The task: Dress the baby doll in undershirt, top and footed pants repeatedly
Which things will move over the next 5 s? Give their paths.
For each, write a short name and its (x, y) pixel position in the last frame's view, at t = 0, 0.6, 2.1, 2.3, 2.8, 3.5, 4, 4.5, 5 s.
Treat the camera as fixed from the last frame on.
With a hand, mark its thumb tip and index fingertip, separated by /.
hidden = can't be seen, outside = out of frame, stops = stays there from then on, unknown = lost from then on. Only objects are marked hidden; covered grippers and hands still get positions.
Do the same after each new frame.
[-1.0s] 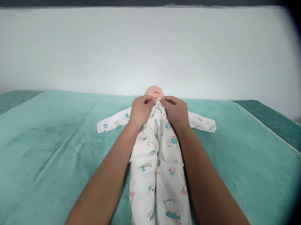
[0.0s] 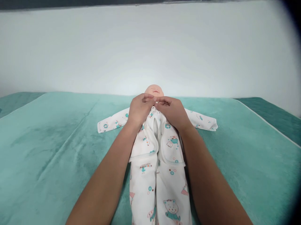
left hand: (157, 99)/(155, 98) (156, 100)/(153, 95) (154, 116)/(151, 117) (154, 111)/(153, 113) (157, 113)/(156, 117) (157, 115)/(156, 116) stops
right hand: (157, 105)/(153, 103) (155, 107)/(154, 98) (163, 119)/(163, 121) (164, 115)/(163, 117) (162, 115)/(161, 117) (159, 119)/(160, 118) (158, 121)/(159, 118) (158, 120)/(159, 116) (156, 125)/(157, 119)

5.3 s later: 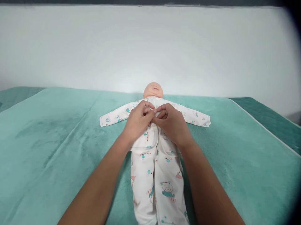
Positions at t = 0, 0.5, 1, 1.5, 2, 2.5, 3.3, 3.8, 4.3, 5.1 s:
left hand: (157, 110)/(155, 110) (155, 111)/(155, 108) (153, 111)/(153, 107) (154, 112)/(155, 109) (156, 112)/(154, 108) (154, 109)/(154, 108) (153, 112)/(154, 112) (159, 126)/(159, 127) (161, 117)/(159, 118) (163, 116)/(161, 119)
right hand: (154, 118)/(156, 114) (154, 120)/(157, 112) (154, 116)/(157, 111) (159, 111)/(160, 112) (160, 112)/(160, 114) (161, 114)/(161, 116) (161, 124)/(166, 128) (162, 118)/(168, 125) (165, 112)/(166, 118) (165, 112)/(170, 120)

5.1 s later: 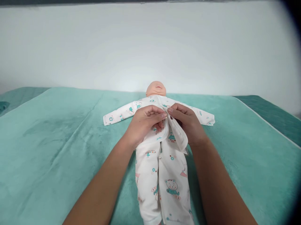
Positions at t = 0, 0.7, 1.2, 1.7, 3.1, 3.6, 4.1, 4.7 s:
left hand: (168, 114)/(165, 117) (170, 120)/(164, 122) (167, 116)/(165, 118) (167, 116)/(164, 115) (167, 117)/(165, 117) (167, 119)/(165, 120) (164, 121)/(163, 118) (163, 122)/(164, 117)
right hand: (169, 109)/(174, 118) (166, 111)/(172, 119) (166, 110)/(170, 118) (165, 110)/(169, 118) (165, 124)/(166, 118) (164, 125)/(166, 121) (164, 123)/(166, 120) (166, 118)/(166, 119)

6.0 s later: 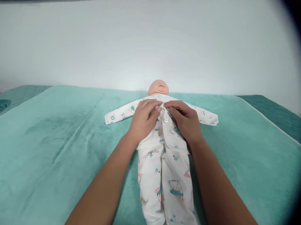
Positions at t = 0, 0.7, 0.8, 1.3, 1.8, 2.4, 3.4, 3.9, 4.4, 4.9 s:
white printed baby top: (163, 122) (163, 122) (163, 122) (164, 123) (163, 124) (161, 127) (161, 131) (161, 131) (161, 131) (160, 121)
white printed baby pants: (165, 180) (165, 180) (165, 180) (165, 180) (165, 180) (165, 180) (163, 184) (163, 196) (165, 190) (165, 190)
left hand: (160, 109)/(165, 105) (162, 110)/(166, 98) (162, 110)/(166, 98) (160, 114)/(165, 104) (136, 158)/(143, 148) (131, 156)/(132, 155) outside/(158, 221) outside (131, 182)/(131, 159) (114, 126)/(114, 114)
right hand: (173, 108)/(167, 107) (167, 111)/(162, 100) (166, 110)/(161, 99) (165, 110)/(161, 98) (188, 162)/(184, 146) (194, 163)/(193, 160) outside/(196, 224) outside (209, 161)/(210, 149) (211, 119)/(212, 114)

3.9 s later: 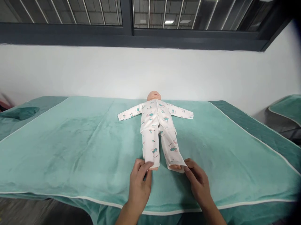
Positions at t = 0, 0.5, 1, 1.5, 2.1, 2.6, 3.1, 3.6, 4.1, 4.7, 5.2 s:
left hand: (150, 169)/(155, 163) (142, 145)/(141, 133) (125, 121)/(124, 113) (118, 115)/(118, 108) (118, 116)/(120, 112) stops
right hand: (185, 168)/(183, 172) (185, 133)/(186, 128) (189, 114)/(190, 112) (194, 109)/(193, 108) (194, 111)/(191, 110) (158, 101)/(155, 103) (159, 102)/(155, 102) (158, 103)/(154, 101) (158, 101)/(156, 100) (156, 101)/(155, 101) (156, 101)/(153, 102)

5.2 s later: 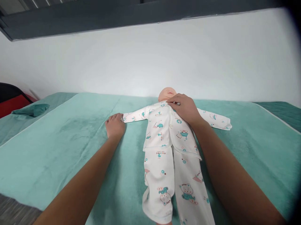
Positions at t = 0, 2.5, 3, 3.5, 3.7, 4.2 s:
bundle of white baby clothes: hidden hidden (250, 188) (264, 170) stops
left hand: (121, 119)/(123, 115) outside/(29, 189) (176, 210)/(168, 167) (156, 133)/(160, 126) (163, 107)/(167, 102) (166, 104)/(173, 99)

